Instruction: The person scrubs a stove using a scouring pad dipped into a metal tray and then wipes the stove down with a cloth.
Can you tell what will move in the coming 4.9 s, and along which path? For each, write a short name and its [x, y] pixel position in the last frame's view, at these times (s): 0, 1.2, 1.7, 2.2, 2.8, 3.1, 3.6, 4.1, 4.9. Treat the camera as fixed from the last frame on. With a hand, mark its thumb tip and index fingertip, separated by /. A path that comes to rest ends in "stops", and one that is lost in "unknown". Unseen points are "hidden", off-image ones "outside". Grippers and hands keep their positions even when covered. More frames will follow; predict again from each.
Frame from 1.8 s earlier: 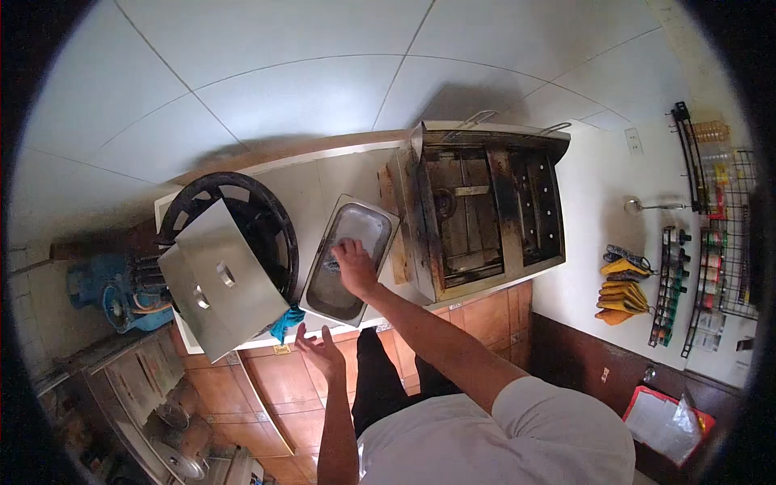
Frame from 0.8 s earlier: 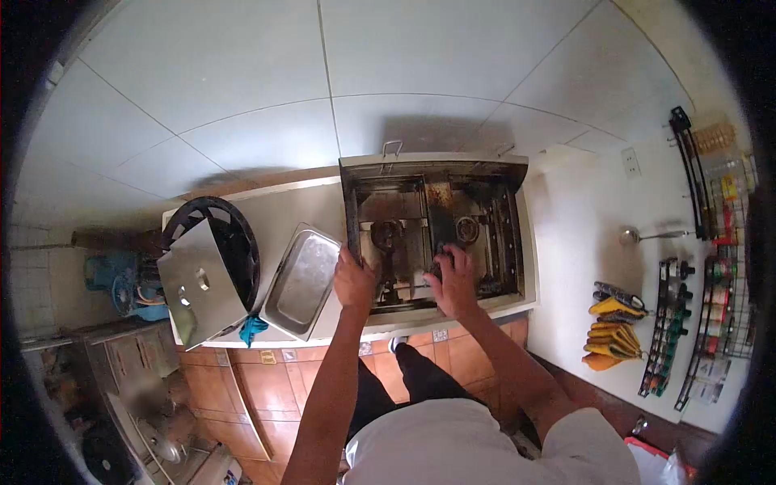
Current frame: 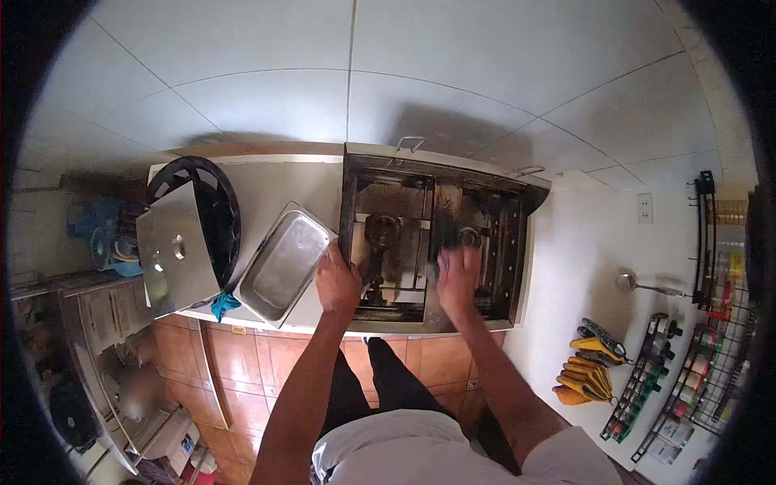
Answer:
steel wool scouring pad: [433, 269] [430, 265] [424, 274] [422, 283] [462, 192] [439, 182] [435, 287] [451, 211] [462, 191]
right hand: [440, 261]/[447, 254] [439, 252]/[444, 247] [418, 275]/[430, 257] [419, 279]/[431, 262] [460, 193]/[468, 177] [439, 189]/[446, 172] [434, 276]/[441, 267] [449, 214]/[466, 209] [459, 198]/[466, 198]

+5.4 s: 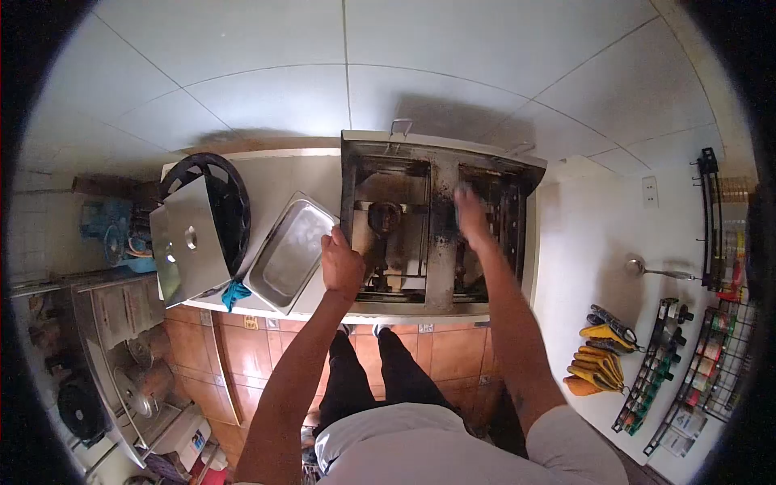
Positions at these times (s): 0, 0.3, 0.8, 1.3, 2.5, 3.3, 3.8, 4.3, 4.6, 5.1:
steel wool scouring pad: [462, 189] [463, 172] [433, 245] [425, 227] [425, 245] [448, 210] [428, 232] [427, 277] [432, 191] [436, 209]
right hand: [457, 191]/[463, 188] [459, 172]/[464, 171] [435, 248]/[439, 234] [425, 232]/[428, 221] [423, 252]/[431, 238] [451, 219]/[453, 204] [430, 236]/[429, 222] [429, 272]/[432, 255] [431, 204]/[434, 186] [435, 220]/[438, 201]

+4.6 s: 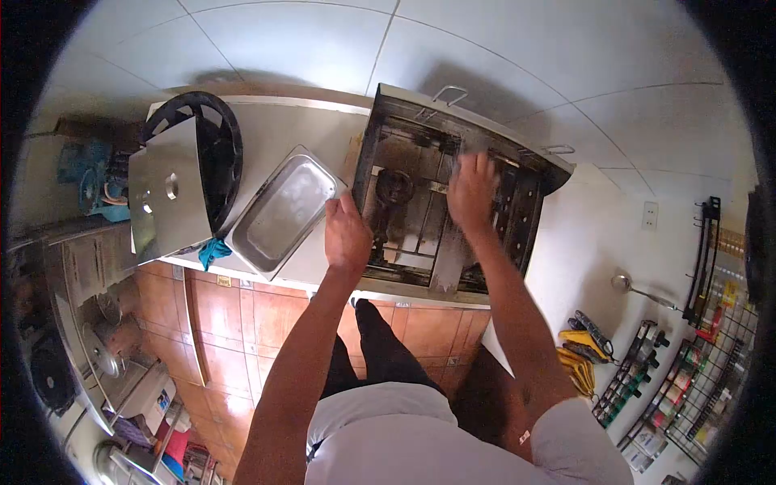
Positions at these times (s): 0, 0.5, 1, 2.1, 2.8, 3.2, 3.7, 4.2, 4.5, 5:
steel wool scouring pad: [457, 171] [459, 191] [455, 239] [465, 183] [456, 242] [474, 172] [501, 157] [504, 161] [516, 165] [500, 155]
right hand: [454, 184]/[461, 166] [455, 202]/[463, 183] [457, 239]/[462, 224] [465, 186]/[471, 172] [454, 247]/[464, 231] [476, 173]/[492, 162] [501, 157]/[517, 154] [512, 159]/[522, 162] [515, 163]/[525, 163] [493, 147]/[507, 150]

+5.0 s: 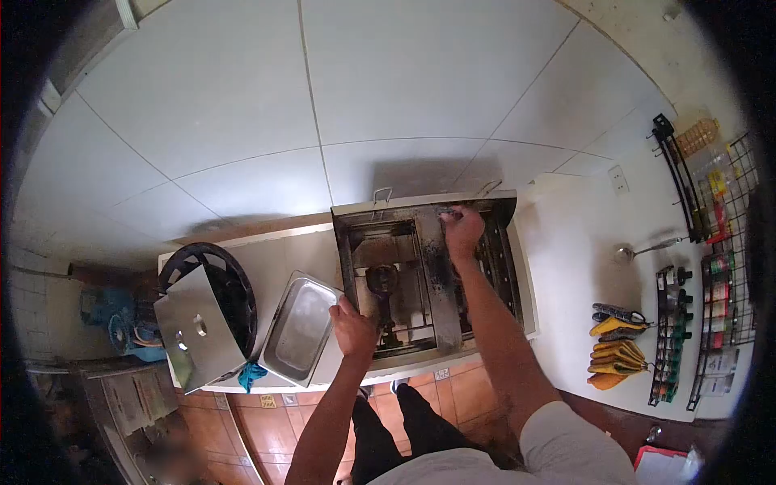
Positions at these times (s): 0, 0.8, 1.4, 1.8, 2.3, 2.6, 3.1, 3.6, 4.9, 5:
steel wool scouring pad: [450, 216] [443, 214] [491, 213] [492, 217] [481, 217] [474, 217] [486, 213] [429, 211] [410, 217] [424, 235]
right hand: [441, 213]/[454, 209] [441, 216]/[444, 210] [490, 217]/[487, 213] [492, 225]/[493, 222] [491, 216]/[493, 218] [475, 211]/[478, 207] [484, 214]/[486, 206] [429, 211]/[429, 206] [412, 223]/[415, 215] [420, 232]/[425, 225]

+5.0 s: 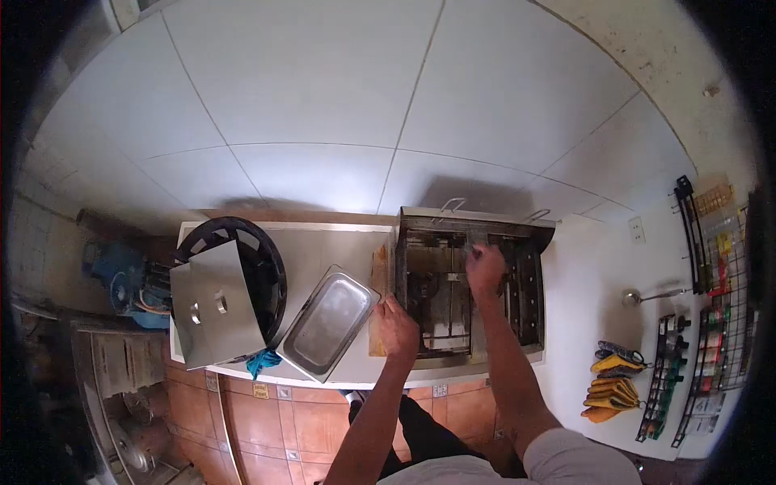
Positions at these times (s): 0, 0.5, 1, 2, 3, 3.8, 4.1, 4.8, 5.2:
steel wool scouring pad: [473, 252] [470, 240] [476, 255] [401, 267] [395, 314] [399, 312] [397, 325] [399, 370] [401, 366]
left hand: [398, 314]/[391, 298] [401, 316]/[393, 297] [401, 314]/[394, 300] [405, 345]/[390, 314] [375, 290]/[349, 264] [435, 226]/[421, 215] stops
right hand: [470, 249]/[475, 243] [472, 240]/[474, 236] [474, 257]/[475, 255] [403, 266]/[401, 260] [402, 325]/[396, 314] [408, 326]/[395, 316] [403, 341]/[401, 334] [405, 379]/[397, 373] [406, 381]/[399, 371]

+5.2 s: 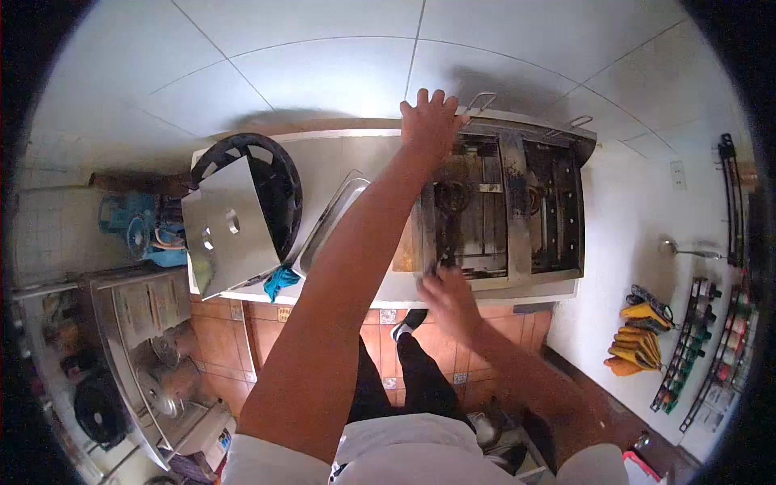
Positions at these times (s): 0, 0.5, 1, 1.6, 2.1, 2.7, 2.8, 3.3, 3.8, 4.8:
steel wool scouring pad: [424, 281] [425, 292] [435, 265] [433, 277] [343, 200] [342, 222] [336, 223] [333, 236] [336, 251] [419, 215]
left hand: [466, 119]/[446, 105] [464, 119]/[449, 107] [464, 118]/[452, 104] [462, 121]/[449, 105] [392, 90]/[377, 65] [274, 348]/[274, 337] [272, 339]/[271, 327] [294, 319]/[292, 302] [327, 253]/[326, 235] [461, 121]/[445, 107]
right hand: [430, 299]/[422, 288] [429, 300]/[425, 286] [436, 273]/[434, 264] [436, 275]/[432, 267] [350, 212]/[352, 206] [337, 238]/[343, 219] [335, 238]/[338, 220] [332, 248]/[336, 231] [332, 260]/[341, 238] [412, 220]/[423, 212]

